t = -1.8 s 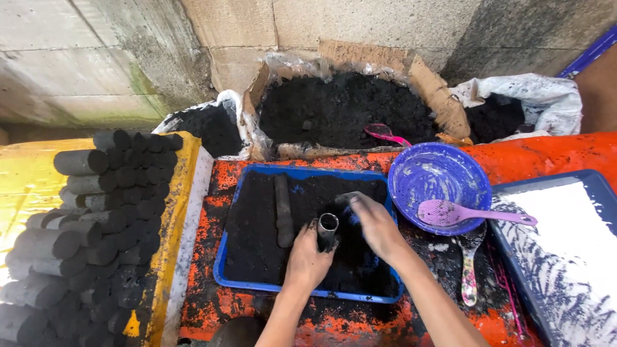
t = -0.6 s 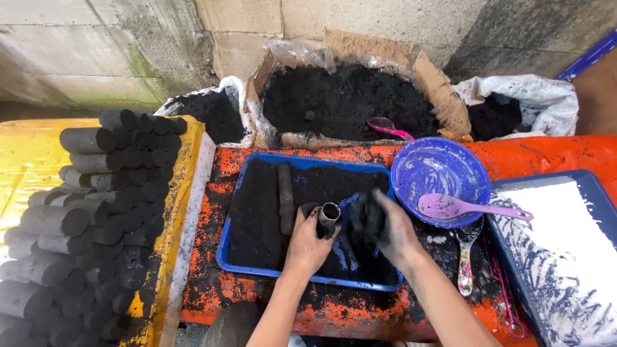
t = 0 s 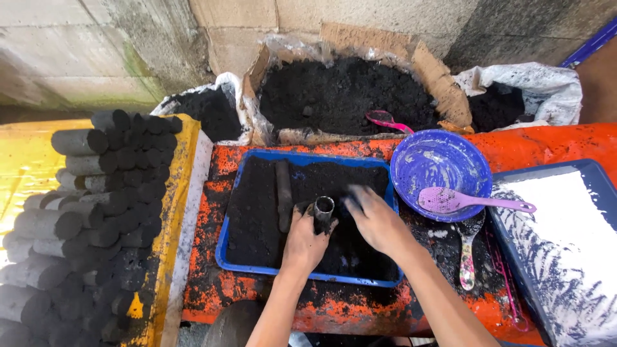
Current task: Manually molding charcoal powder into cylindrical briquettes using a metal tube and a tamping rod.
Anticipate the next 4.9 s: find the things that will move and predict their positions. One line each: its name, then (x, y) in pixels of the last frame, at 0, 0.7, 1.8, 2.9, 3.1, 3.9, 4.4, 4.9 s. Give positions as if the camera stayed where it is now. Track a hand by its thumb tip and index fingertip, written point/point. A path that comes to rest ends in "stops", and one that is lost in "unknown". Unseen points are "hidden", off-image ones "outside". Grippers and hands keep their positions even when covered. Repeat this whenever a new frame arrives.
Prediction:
left hand: (332, 220)/(320, 204) (334, 224)/(312, 203) (333, 222)/(312, 207) (329, 223)/(312, 207) (329, 226)/(311, 207) (320, 226)/(319, 212) (324, 226)/(320, 215) (330, 220)/(319, 209)
right hand: (350, 206)/(348, 193) (332, 252)/(349, 269) (341, 234)/(336, 221) (379, 173)/(363, 176) (355, 182)/(346, 177) (314, 230)/(325, 227) (311, 227)/(318, 230) (314, 229)/(322, 226)

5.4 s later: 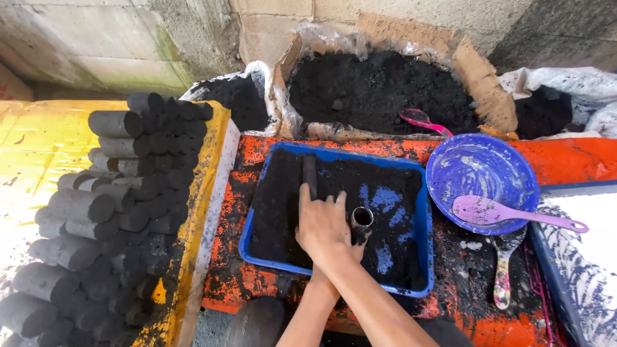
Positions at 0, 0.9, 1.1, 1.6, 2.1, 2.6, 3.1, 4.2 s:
metal tube mold: (361, 225) (358, 221) (356, 222) (354, 226) (358, 225) (358, 226) (365, 226) (347, 232)
black tamping rod: (309, 183) (407, 192) (396, 190) (367, 211) (366, 213) (361, 219) (369, 227) (367, 284)
left hand: (358, 223)/(347, 213) (369, 227)/(347, 211) (364, 231)/(346, 214) (367, 233)/(351, 215) (365, 235)/(350, 214) (367, 236)/(350, 217) (371, 238)/(352, 218) (334, 203)/(332, 196)
right hand: (305, 228)/(307, 191) (414, 180)/(422, 182) (400, 176)/(414, 181) (374, 226)/(361, 187) (403, 209)/(349, 184) (381, 225)/(340, 193) (391, 235)/(349, 211) (363, 297)/(381, 286)

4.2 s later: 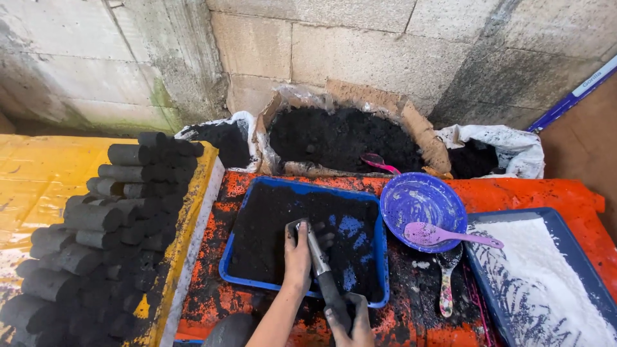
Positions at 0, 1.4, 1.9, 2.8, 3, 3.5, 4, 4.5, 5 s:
metal tube mold: (314, 251) (314, 272) (310, 273) (346, 252) (346, 251) (341, 253) (332, 259) (324, 258) (333, 242)
black tamping rod: (333, 299) (330, 310) (329, 313) (356, 293) (355, 293) (352, 292) (341, 296) (349, 303) (387, 261)
left hand: (302, 224)/(302, 220) (297, 215)/(300, 218) (294, 214)/(297, 221) (302, 224)/(303, 247) (323, 230)/(322, 226) (312, 225)/(306, 222) (325, 228)/(326, 233) (314, 226)/(316, 239) (314, 222)/(304, 222)
right hand: (328, 309)/(344, 300) (312, 301)/(326, 289) (312, 300)/(318, 289) (346, 281)/(363, 266) (344, 279)/(360, 263) (339, 282)/(361, 269) (328, 288)/(344, 274) (346, 283)/(329, 291) (387, 266)/(406, 257)

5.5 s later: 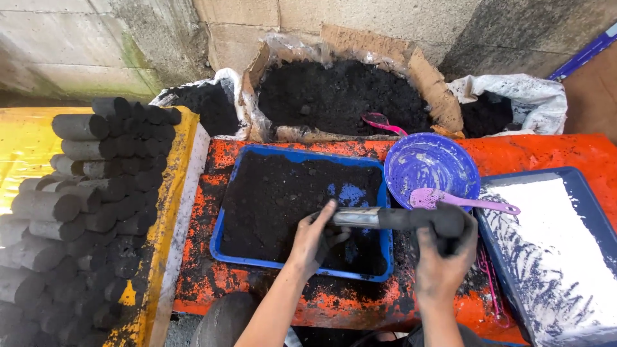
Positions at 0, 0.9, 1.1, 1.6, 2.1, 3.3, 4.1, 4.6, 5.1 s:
metal tube mold: (356, 218) (348, 207) (355, 213) (336, 202) (346, 211) (280, 183) (304, 185) (286, 179) (289, 180)
black tamping rod: (419, 220) (411, 231) (419, 229) (416, 218) (435, 223) (398, 210) (276, 186) stops
left hand: (334, 203)/(342, 212) (328, 203)/(320, 193) (336, 207)/(325, 186) (318, 195)/(325, 193) (332, 198)/(339, 203) (256, 179)/(259, 184) (312, 192)/(299, 175) (299, 184)/(283, 174) (302, 184)/(285, 176)
right hand: (420, 226)/(450, 210) (423, 253)/(459, 231) (429, 247)/(463, 228) (436, 237)/(461, 217) (476, 233)/(488, 224) (425, 220)/(439, 213) (310, 207)/(311, 189) (313, 232)/(308, 213) (347, 192)/(347, 197)

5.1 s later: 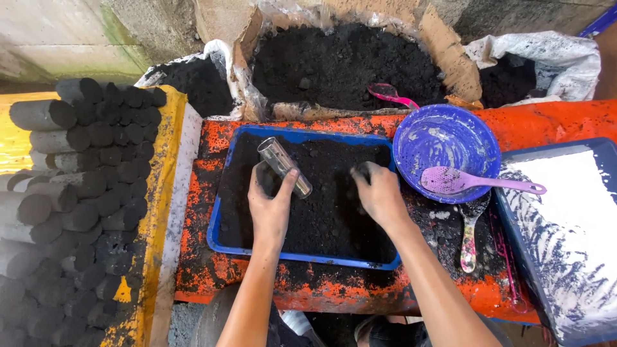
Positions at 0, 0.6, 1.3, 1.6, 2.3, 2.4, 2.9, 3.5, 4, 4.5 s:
metal tube mold: (284, 167) (284, 167) (285, 168) (308, 170) (341, 188) (341, 187) (324, 185) (325, 184) (330, 188) (324, 185)
left hand: (299, 171)/(280, 161) (297, 169)/(279, 161) (298, 170)/(279, 162) (319, 184)/(301, 164) (347, 208)/(332, 181) (346, 206)/(331, 181) (334, 197)/(321, 179) (334, 200)/(316, 177) (334, 206)/(321, 176) (327, 199)/(312, 174)
right hand: (351, 176)/(352, 180) (352, 174)/(355, 175) (328, 224)/(317, 203) (362, 158)/(356, 175) (372, 139)/(349, 152) (357, 145)/(337, 151) (332, 245)/(349, 218) (337, 229)/(342, 227) (362, 158)/(344, 153) (330, 222)/(343, 194)

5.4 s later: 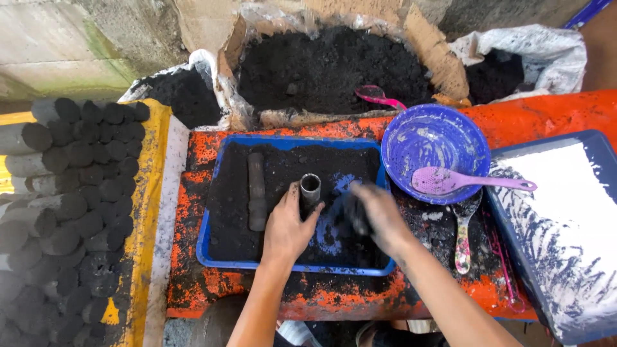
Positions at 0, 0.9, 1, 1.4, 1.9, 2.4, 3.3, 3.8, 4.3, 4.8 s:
metal tube mold: (309, 193) (303, 191) (300, 188) (300, 190) (301, 191) (311, 192) (294, 187) (293, 188) (295, 190) (311, 196)
left hand: (319, 204)/(298, 181) (316, 204)/(295, 182) (314, 201)/(297, 181) (316, 201)/(298, 180) (313, 203)/(295, 182) (312, 214)/(298, 183) (307, 198)/(298, 184) (308, 200)/(298, 187) (309, 201)/(298, 187) (315, 207)/(301, 188)
right hand: (351, 187)/(347, 204) (320, 230)/(314, 208) (318, 254)/(317, 227) (283, 276)/(278, 250) (327, 209)/(326, 214) (337, 161)/(323, 163) (278, 264)/(275, 243) (332, 264)/(339, 251) (334, 255)/(343, 257) (354, 150)/(333, 157)

